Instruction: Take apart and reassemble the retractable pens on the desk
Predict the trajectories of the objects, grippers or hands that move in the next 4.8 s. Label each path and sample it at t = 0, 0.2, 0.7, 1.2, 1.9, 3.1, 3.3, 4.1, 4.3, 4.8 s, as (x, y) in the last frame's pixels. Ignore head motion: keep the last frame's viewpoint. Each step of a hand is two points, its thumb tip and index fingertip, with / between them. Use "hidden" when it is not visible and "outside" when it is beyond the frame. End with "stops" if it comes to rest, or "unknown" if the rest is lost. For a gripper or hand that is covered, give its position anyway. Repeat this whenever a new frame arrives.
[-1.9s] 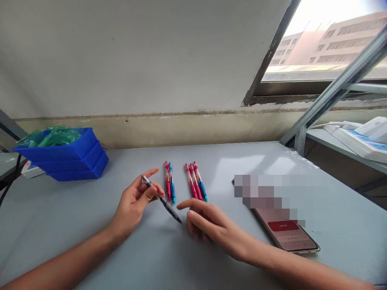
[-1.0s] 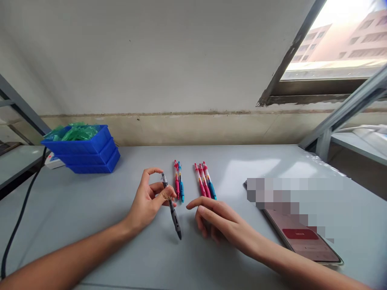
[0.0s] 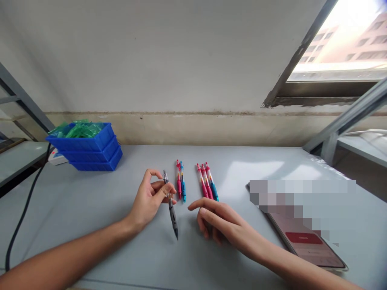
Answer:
black retractable pen: (171, 205) (171, 204) (170, 202) (172, 177) stops
pink retractable pen: (203, 181) (203, 181) (203, 181) (203, 181) (201, 180) (182, 209) (180, 213) (180, 208) (183, 212) (179, 211)
left hand: (174, 183)/(162, 178) (173, 182)/(162, 173) (172, 181)/(161, 174) (177, 159)/(173, 153) (177, 199)/(177, 185) (176, 200)/(174, 197) (179, 212)/(175, 209) (173, 207)/(175, 201) (176, 206)/(177, 204) (170, 205)/(173, 204)
right hand: (198, 208)/(190, 214) (198, 208)/(190, 214) (197, 208)/(189, 213) (197, 210)/(190, 215) (210, 208)/(197, 211) (197, 220)/(184, 229) (199, 217)/(197, 251) (196, 214)/(203, 233) (196, 222)/(203, 229) (198, 213)/(195, 228)

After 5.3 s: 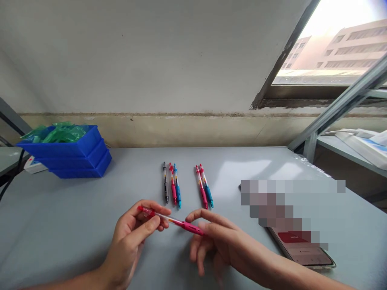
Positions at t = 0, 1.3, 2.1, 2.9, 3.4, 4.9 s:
pink retractable pen: (172, 220) (180, 215) (174, 224) (172, 214) (174, 223) (158, 217)
left hand: (161, 213)/(164, 211) (142, 197)/(143, 194) (172, 221)/(175, 217) (168, 209)/(170, 209) (170, 220)/(171, 227) (162, 194)/(156, 180)
right hand: (191, 225)/(191, 228) (207, 236)/(213, 230) (196, 219)/(200, 252) (193, 222)/(200, 231) (193, 218)/(209, 248) (193, 219)/(193, 246)

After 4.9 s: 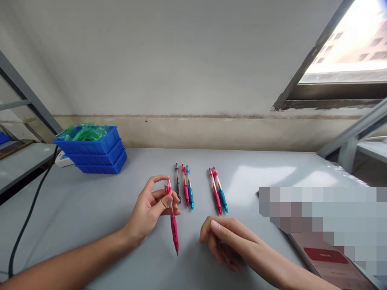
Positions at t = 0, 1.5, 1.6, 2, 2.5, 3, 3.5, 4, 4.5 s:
black retractable pen: (178, 183) (178, 183) (178, 183) (178, 183) (178, 183) (182, 184) (196, 186) (198, 188) (193, 183)
pink retractable pen: (185, 184) (185, 184) (185, 184) (185, 184) (185, 184) (185, 184) (199, 188) (202, 188) (196, 183)
blue retractable pen: (190, 187) (190, 187) (190, 187) (190, 187) (190, 187) (190, 187) (206, 190) (207, 189) (201, 185)
pink retractable pen: (172, 215) (173, 214) (172, 213) (171, 201) (175, 177) (178, 184) (189, 188) (191, 189) (190, 184)
left hand: (176, 193)/(170, 180) (174, 190)/(165, 180) (173, 190)/(165, 179) (174, 181)/(166, 169) (176, 174)/(174, 166) (179, 195)/(184, 192) (191, 202)/(195, 194) (201, 226)/(213, 196) (205, 216)/(206, 198)
right hand: (208, 220)/(207, 248) (206, 223)/(206, 248) (206, 222)/(206, 248) (206, 221)/(206, 247) (215, 221)/(214, 232) (228, 211)/(219, 208) (226, 212)/(209, 211) (220, 210)/(213, 218) (232, 197)/(216, 199)

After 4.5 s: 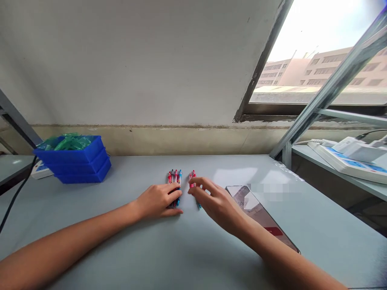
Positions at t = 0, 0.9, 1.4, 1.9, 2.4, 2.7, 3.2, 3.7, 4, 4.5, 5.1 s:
pink retractable pen: (192, 187) (166, 215) (166, 210) (165, 214) (166, 213) (165, 213) (167, 213) (166, 214) (165, 211) (166, 206) (166, 207)
left hand: (182, 213)/(183, 198) (159, 202)/(162, 210) (156, 200)/(159, 204) (155, 202)/(158, 206) (154, 201)/(157, 205) (154, 201)/(156, 206) (153, 201)/(156, 206) (152, 201)/(155, 205) (148, 196)/(151, 201) (131, 182)/(134, 185) (158, 200)/(158, 204)
right hand: (200, 192)/(188, 195) (178, 218)/(173, 241) (182, 211)/(177, 228) (176, 224)/(183, 233) (179, 217)/(185, 233) (179, 219)/(184, 233) (178, 227)/(188, 226) (179, 217)/(184, 236) (179, 224)/(189, 226) (181, 223)/(191, 224) (180, 219)/(191, 221)

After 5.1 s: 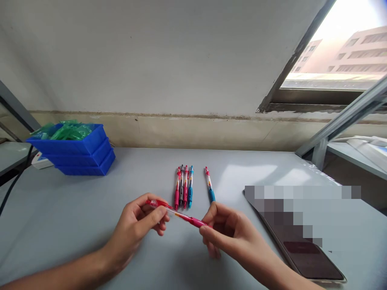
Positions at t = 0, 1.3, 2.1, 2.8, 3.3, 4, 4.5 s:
pink retractable pen: (178, 214) (175, 212) (177, 214) (175, 212) (166, 218) stops
left hand: (168, 205)/(167, 208) (169, 207)/(169, 210) (173, 212)/(171, 212) (172, 210)/(171, 207) (168, 197)/(163, 180) (167, 195)/(159, 180) (166, 194)/(156, 180)
right hand: (196, 230)/(208, 233) (200, 217)/(206, 233) (199, 216)/(215, 245) (199, 219)/(214, 253) (199, 217)/(192, 236) (197, 219)/(192, 239) (198, 221)/(192, 240)

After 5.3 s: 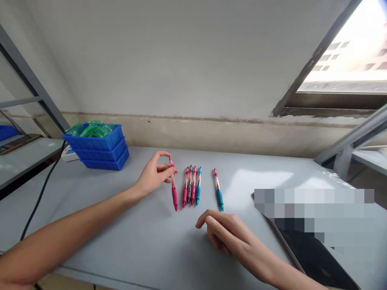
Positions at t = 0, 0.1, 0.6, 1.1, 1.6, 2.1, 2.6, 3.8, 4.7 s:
pink retractable pen: (174, 184) (177, 181) (183, 183) stops
blue pen with red top: (218, 189) (218, 189) (218, 189) (223, 184) (191, 210) (187, 212) (188, 209) (187, 211) (198, 205)
left hand: (177, 168)/(172, 160) (182, 168)/(177, 158) (182, 187)/(182, 176) (173, 209)/(176, 200) (176, 211)/(177, 205) (174, 201)/(175, 207) (174, 200)/(175, 201) (171, 204)/(174, 204) (157, 188)/(158, 190)
right hand: (204, 215)/(197, 232) (205, 216)/(197, 233) (216, 199)/(229, 209) (229, 193)/(236, 208) (211, 202)/(225, 237) (208, 217)/(223, 237) (203, 222)/(218, 228) (206, 213)/(217, 230) (221, 220)/(225, 216)

